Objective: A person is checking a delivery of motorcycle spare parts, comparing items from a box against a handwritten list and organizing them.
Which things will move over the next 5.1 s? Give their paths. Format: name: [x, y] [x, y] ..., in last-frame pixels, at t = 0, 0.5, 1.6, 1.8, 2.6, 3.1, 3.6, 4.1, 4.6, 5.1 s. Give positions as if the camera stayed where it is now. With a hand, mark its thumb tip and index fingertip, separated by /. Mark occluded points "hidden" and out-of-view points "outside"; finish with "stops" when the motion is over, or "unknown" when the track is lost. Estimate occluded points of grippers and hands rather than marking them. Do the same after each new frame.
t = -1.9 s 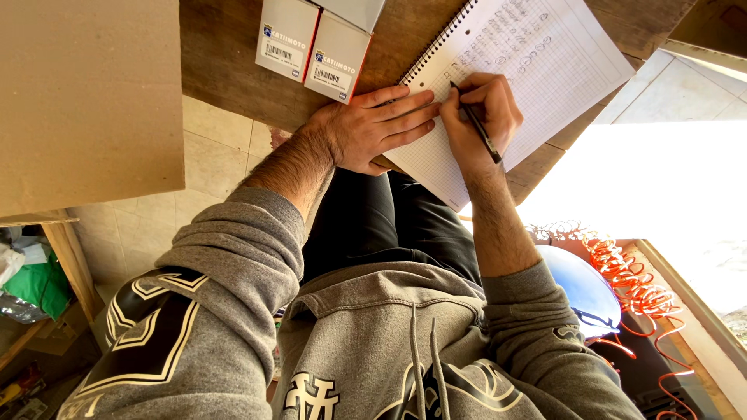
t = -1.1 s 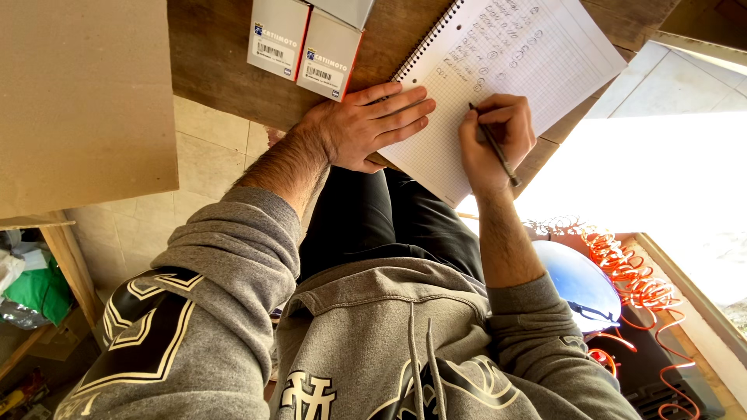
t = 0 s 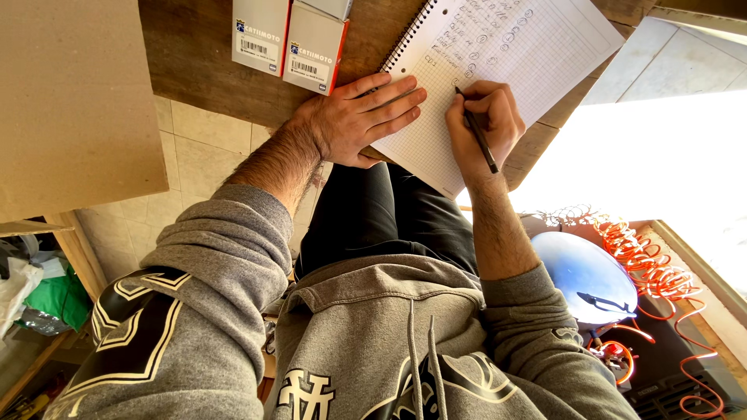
black pen: [476, 129] [492, 92] [462, 67] stops
small grey and red Catimoto box: [314, 50] [314, 50] [326, 48] [325, 42] [347, 186] [413, 248] [468, 247] [474, 213] [417, 223] [432, 220]
left hand: [383, 163]/[422, 109] [389, 161]/[424, 106] [335, 125]/[312, 73] [336, 122]/[317, 66] [361, 163]/[354, 123] [415, 240]/[415, 213] [433, 222]/[451, 214] [463, 199]/[456, 189] [387, 234]/[412, 191] [415, 177]/[431, 161]
right hand: [462, 95]/[471, 116] [473, 109]/[501, 76] [340, 99]/[329, 59] [329, 90]/[335, 60] [324, 235]/[374, 148] [386, 260]/[423, 213] [436, 265]/[458, 206] [441, 222]/[470, 164] [389, 216]/[451, 134] [404, 236]/[465, 174]

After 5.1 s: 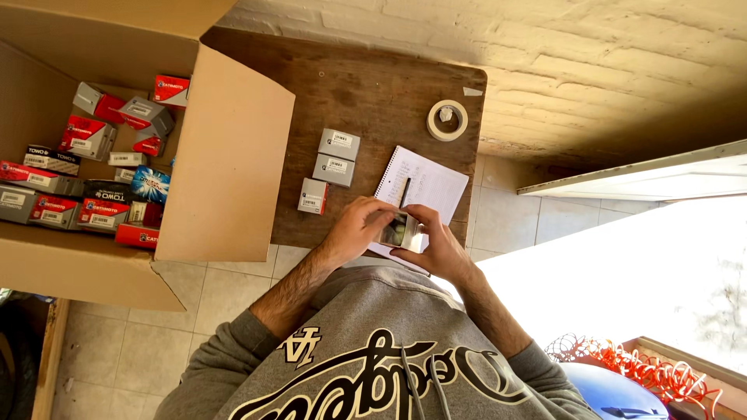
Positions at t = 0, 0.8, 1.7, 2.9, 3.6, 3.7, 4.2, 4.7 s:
small grey and red Catimoto box: [403, 231] [400, 226] [400, 216] [408, 248] [420, 262] [420, 263] [410, 256] [402, 245]
left hand: [391, 216]/[396, 211] [391, 217]/[389, 212] [383, 207]/[375, 214] [391, 253]/[399, 234] [404, 285]/[404, 252] [403, 284]/[402, 251] [394, 278]/[398, 250] [387, 269]/[367, 215]
right hand: [394, 252]/[410, 209] [384, 243]/[390, 200] [390, 228]/[403, 199] [398, 263]/[404, 228] [406, 277]/[412, 240] [405, 278]/[412, 241] [394, 271]/[400, 233] [387, 271]/[386, 218]

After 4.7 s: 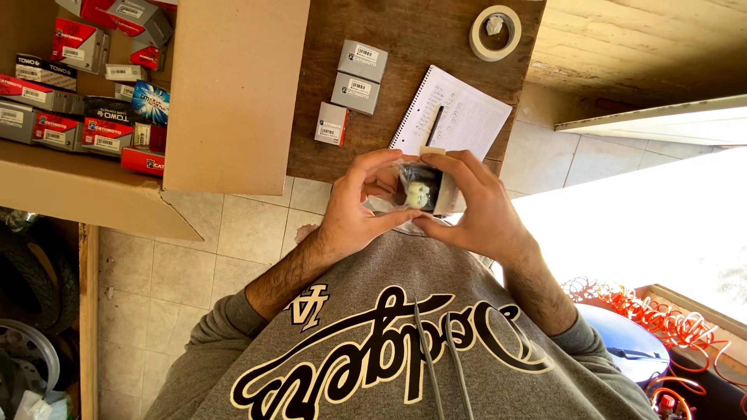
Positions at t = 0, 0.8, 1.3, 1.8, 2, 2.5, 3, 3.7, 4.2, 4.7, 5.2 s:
small grey and red Catimoto box: [435, 189] [417, 203] [426, 197] [425, 200] [428, 196] [426, 190] [427, 196] [425, 206] [425, 201] [422, 187] [459, 163]
left hand: [416, 215]/[396, 151] [421, 197]/[419, 184] [417, 196]/[416, 193] [405, 194]/[412, 206] [414, 214]/[434, 188] [418, 207]/[425, 172] [411, 211]/[413, 190] [425, 202]/[424, 168] [418, 168]/[437, 153] [421, 180]/[421, 161] [404, 175]/[401, 171]
right hand: [415, 216]/[420, 156] [403, 230]/[412, 172] [413, 208]/[419, 177] [411, 210]/[421, 180] [414, 204]/[429, 172] [409, 214]/[426, 165] [405, 221]/[421, 173] [410, 232]/[419, 186] [399, 228]/[412, 160] [407, 228]/[429, 155] [448, 185]/[464, 142]

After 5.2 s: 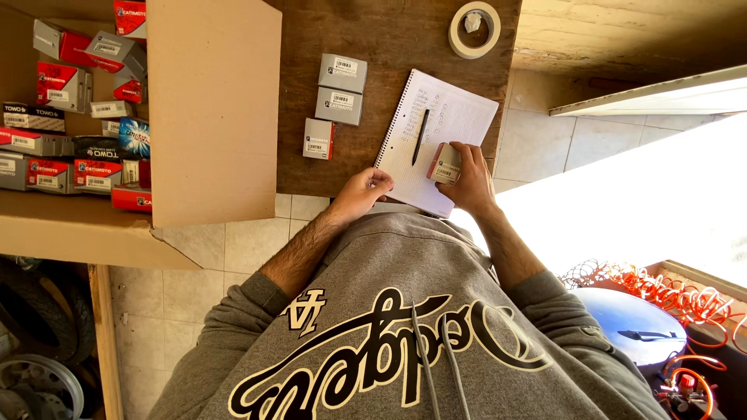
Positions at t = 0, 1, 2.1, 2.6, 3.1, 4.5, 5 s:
small grey and red Catimoto box: [317, 139] [386, 172] [420, 231] [427, 208] [431, 203] [451, 198] [439, 214]
left hand: [392, 182]/[390, 178] [393, 178]/[372, 166] [409, 227]/[398, 217] [408, 210]/[412, 179] [414, 201]/[414, 171] [410, 222]/[419, 163] [424, 241]/[425, 184]
right hand: [438, 187]/[450, 143] [367, 215]/[383, 143] [401, 255]/[403, 207] [402, 229]/[416, 185] [401, 219]/[415, 175] [418, 220]/[486, 136] [417, 259]/[416, 182]

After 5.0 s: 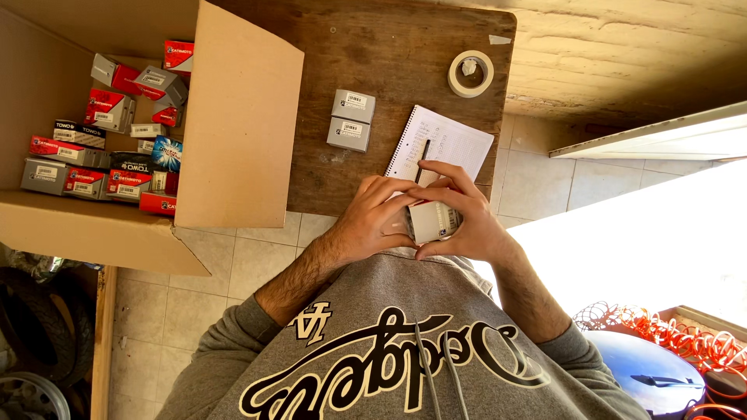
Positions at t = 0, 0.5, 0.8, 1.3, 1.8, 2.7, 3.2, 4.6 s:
small grey and red Catimoto box: [432, 220] [431, 211] [430, 208] [429, 210] [431, 204] [425, 201] [424, 204] [425, 209]
left hand: [420, 251]/[422, 198] [406, 227]/[400, 202] [394, 216]/[387, 216] [388, 196]/[384, 204] [379, 187]/[384, 207] [380, 186]/[383, 205] [380, 190]/[384, 211] [397, 214]/[400, 202]
right hand: [412, 263]/[412, 191] [408, 234]/[419, 185] [406, 230]/[428, 181] [401, 224]/[427, 181] [401, 219]/[428, 175] [401, 219]/[419, 173] [404, 227]/[412, 181] [409, 237]/[411, 188]

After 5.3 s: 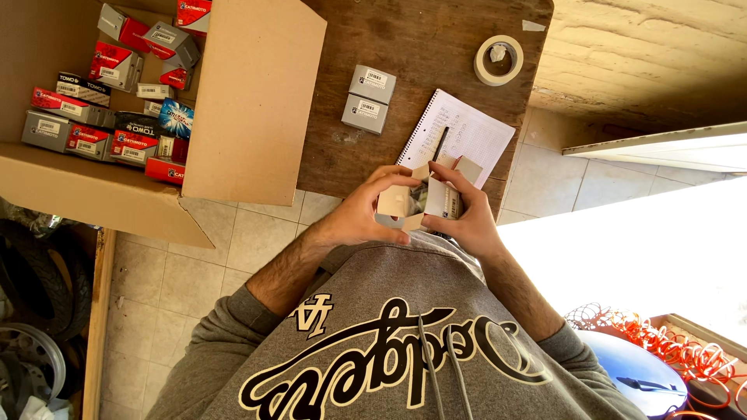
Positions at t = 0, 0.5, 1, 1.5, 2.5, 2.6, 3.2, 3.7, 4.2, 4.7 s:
small grey and red Catimoto box: [467, 170] [467, 170] [467, 170] [467, 170] [462, 190] [460, 207] [308, 308] [114, 419] outside outside
small grey and red Catimoto box: [437, 201] [433, 205] [430, 206] [419, 211] [413, 189] [406, 202] [308, 275] [167, 377] [109, 400] outside
left hand: [409, 243]/[416, 182] [410, 200]/[415, 184] [417, 190]/[436, 162] [410, 164]/[422, 143] [433, 190]/[406, 179] [431, 202]/[401, 190] [331, 275]/[312, 252] [107, 396]/[158, 344] [114, 385]/[105, 381] outside
right hand: [418, 224]/[431, 164] [409, 230]/[420, 180] [403, 219]/[418, 178] [418, 217]/[426, 171] [447, 216]/[461, 169] [445, 231]/[451, 182] [334, 317]/[323, 234] [205, 392]/[149, 328] [123, 403]/[62, 366] outside

